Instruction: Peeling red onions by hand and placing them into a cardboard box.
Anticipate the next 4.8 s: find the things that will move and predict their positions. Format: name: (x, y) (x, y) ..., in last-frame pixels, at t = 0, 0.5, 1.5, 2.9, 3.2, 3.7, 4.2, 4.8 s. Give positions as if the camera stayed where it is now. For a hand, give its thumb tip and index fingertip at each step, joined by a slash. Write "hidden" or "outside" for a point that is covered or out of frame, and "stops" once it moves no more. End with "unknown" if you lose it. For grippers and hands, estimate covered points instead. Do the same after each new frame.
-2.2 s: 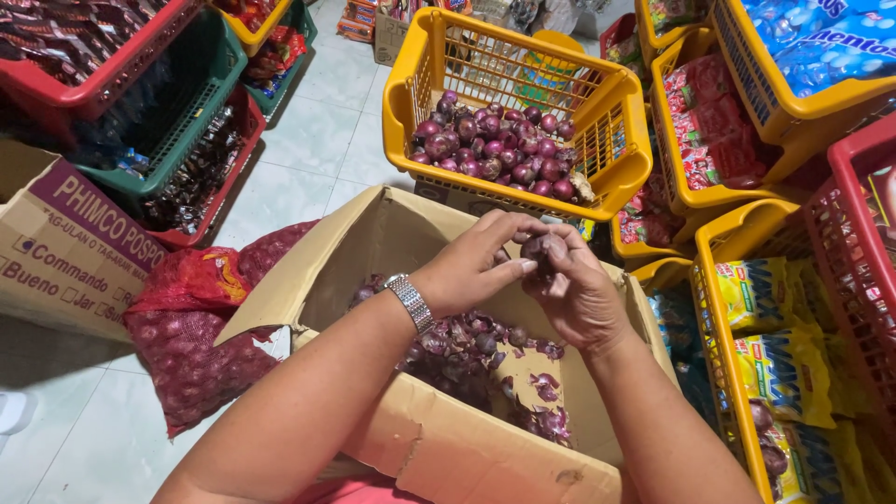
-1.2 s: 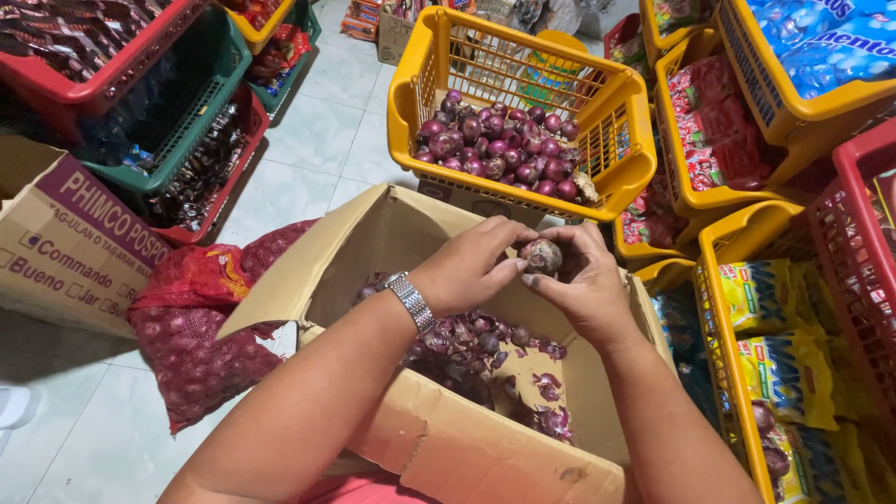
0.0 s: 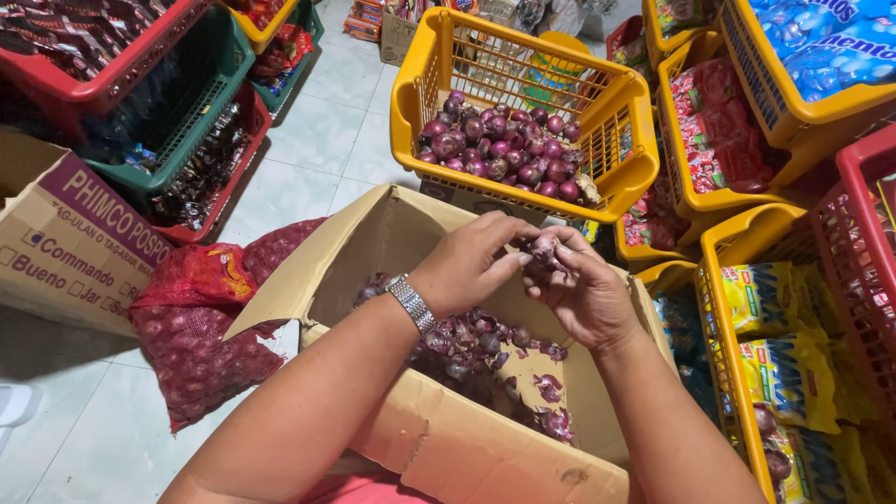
red onion with dusty skin: (543, 255) (542, 256) (538, 258) (537, 261) (520, 266) (535, 255) (522, 263) (494, 174)
left hand: (518, 260)/(534, 233) (517, 255)/(515, 245) (514, 262)/(519, 242) (523, 262)/(531, 243) (515, 245)/(510, 239) (512, 256)/(524, 225) (523, 285)/(526, 241) (504, 179)/(502, 186)
right hand: (562, 248)/(548, 236) (548, 255)/(555, 236) (535, 271)/(539, 236) (537, 282)/(526, 240) (519, 288)/(519, 244) (547, 264)/(533, 228) (547, 242)/(516, 262) (499, 268)/(512, 234)

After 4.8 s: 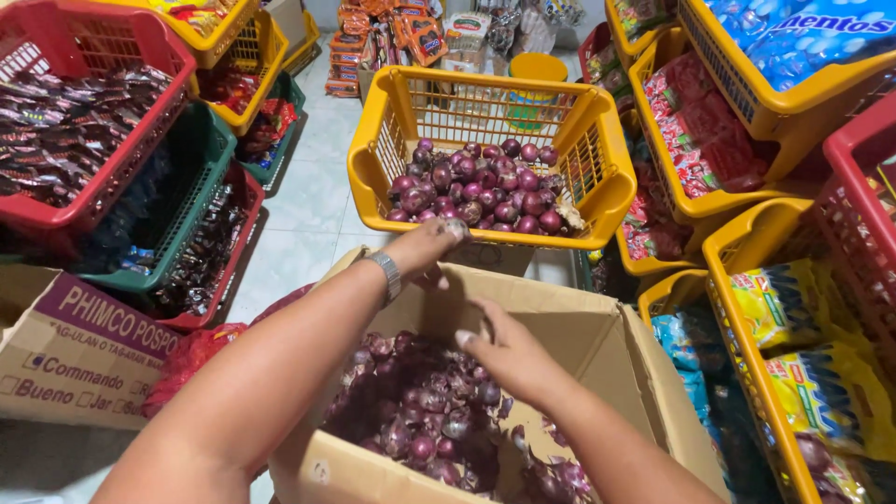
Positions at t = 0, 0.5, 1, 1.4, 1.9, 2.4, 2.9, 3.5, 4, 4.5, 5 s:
red onion with dusty skin: (454, 231) (422, 149) hidden hidden hidden hidden hidden hidden hidden hidden hidden
round red onion: hidden hidden hidden hidden hidden hidden hidden hidden (485, 426) (450, 407) (468, 336)
open brown cardboard box: (483, 409) (483, 409) (483, 409) (483, 409) (483, 409) (458, 436) (437, 416) (466, 412) (466, 420) (483, 426) (475, 427)
left hand: (462, 235)/(465, 239) (426, 165)/(410, 145) (466, 197)/(467, 181) (471, 187)/(474, 173) (444, 250)/(449, 229) (434, 258)/(434, 241) (498, 416)/(511, 379) (439, 343)/(458, 332) (427, 335)/(439, 314) (428, 336)/(440, 314) (450, 355)/(471, 322)
right hand: (465, 330)/(475, 291) (434, 409)/(404, 384) (438, 378)/(410, 364) (442, 393)/(413, 380) outside (512, 377)/(511, 356) (485, 387)/(500, 364) (541, 386)/(543, 365) (495, 443)/(478, 425) (450, 429)/(439, 409) (488, 301)/(455, 323)

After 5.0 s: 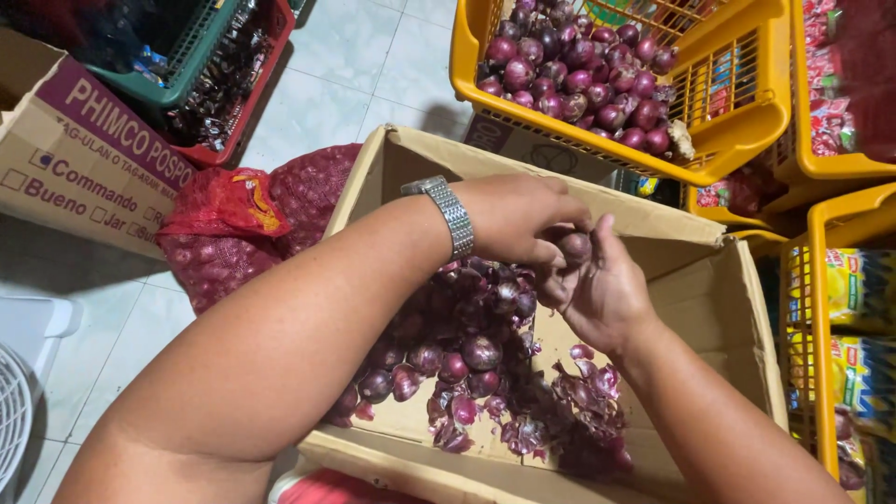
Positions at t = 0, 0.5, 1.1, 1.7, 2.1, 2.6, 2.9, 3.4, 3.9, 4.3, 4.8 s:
round red onion: (574, 248) (580, 234) (603, 229) (604, 205) (614, 219) (626, 227) (630, 226) (621, 231) (615, 230) (620, 213) (615, 222)
left hand: (551, 263)/(584, 232) (557, 255)/(597, 212) (587, 246)/(618, 200) (600, 242)/(625, 188) (589, 234)/(637, 196) (603, 241)/(641, 197) (610, 258)/(649, 197) (620, 246)/(650, 202) (618, 262)/(647, 213) (608, 241)/(642, 190) (643, 226)/(637, 200)
right hand: (606, 214)/(561, 228) (571, 252)/(566, 232) (642, 212)/(605, 207) (612, 220)/(593, 217) (610, 219)/(603, 193) (652, 200)/(618, 208) (670, 198)/(641, 200) (662, 199)/(641, 206) (614, 217)/(601, 208) (650, 207)/(621, 202) (642, 204)/(607, 194)

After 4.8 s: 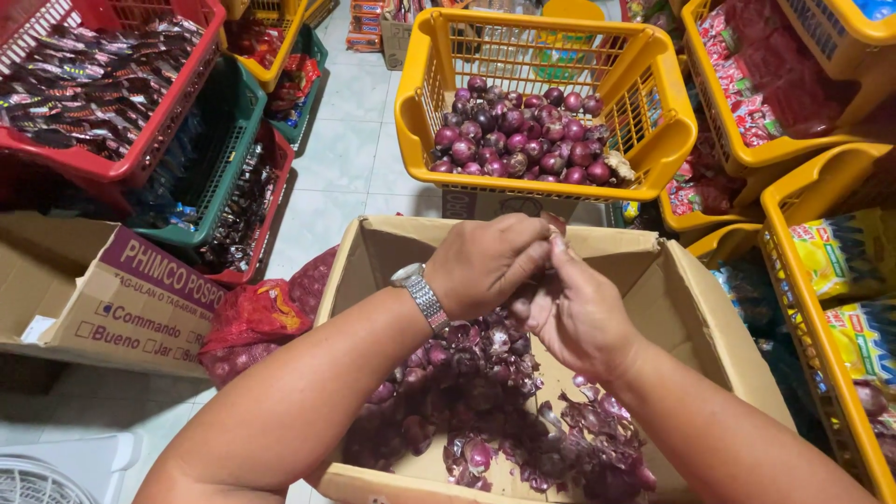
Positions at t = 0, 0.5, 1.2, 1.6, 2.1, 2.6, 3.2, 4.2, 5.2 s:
round red onion: (539, 260) (545, 260) (565, 256) (559, 265) (533, 237) (546, 241) (549, 241) (553, 246) (546, 259)
left hand: (553, 260)/(548, 239) (527, 223)/(526, 229) (546, 279)/(563, 226) (556, 289)/(572, 234) (533, 265)/(543, 210) (533, 262)/(551, 200) (544, 264)/(559, 199) (543, 272)/(561, 221) (543, 274)/(560, 234)
right hand: (561, 239)/(529, 239) (545, 279)/(545, 229) (587, 221)/(562, 226) (578, 230)/(546, 234) (553, 269)/(538, 229) (564, 259)/(543, 218) (575, 232)/(559, 221) (582, 219)/(571, 231) (569, 243)/(574, 245)

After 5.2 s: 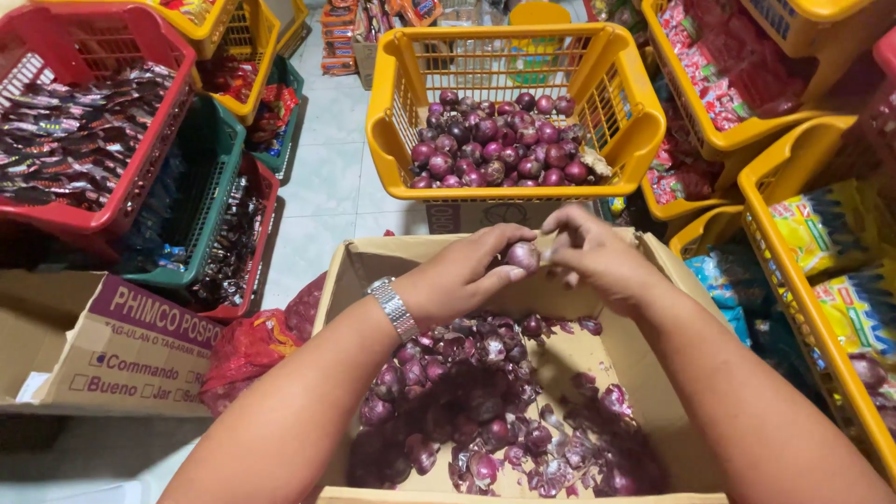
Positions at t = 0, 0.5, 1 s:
round red onion: (521, 258) (539, 231) (554, 211)
left hand: (518, 273)/(532, 231) (522, 301)/(544, 257) (493, 313)/(509, 282)
right hand: (545, 239)/(551, 240) (529, 279)/(515, 270) (548, 216)/(541, 191)

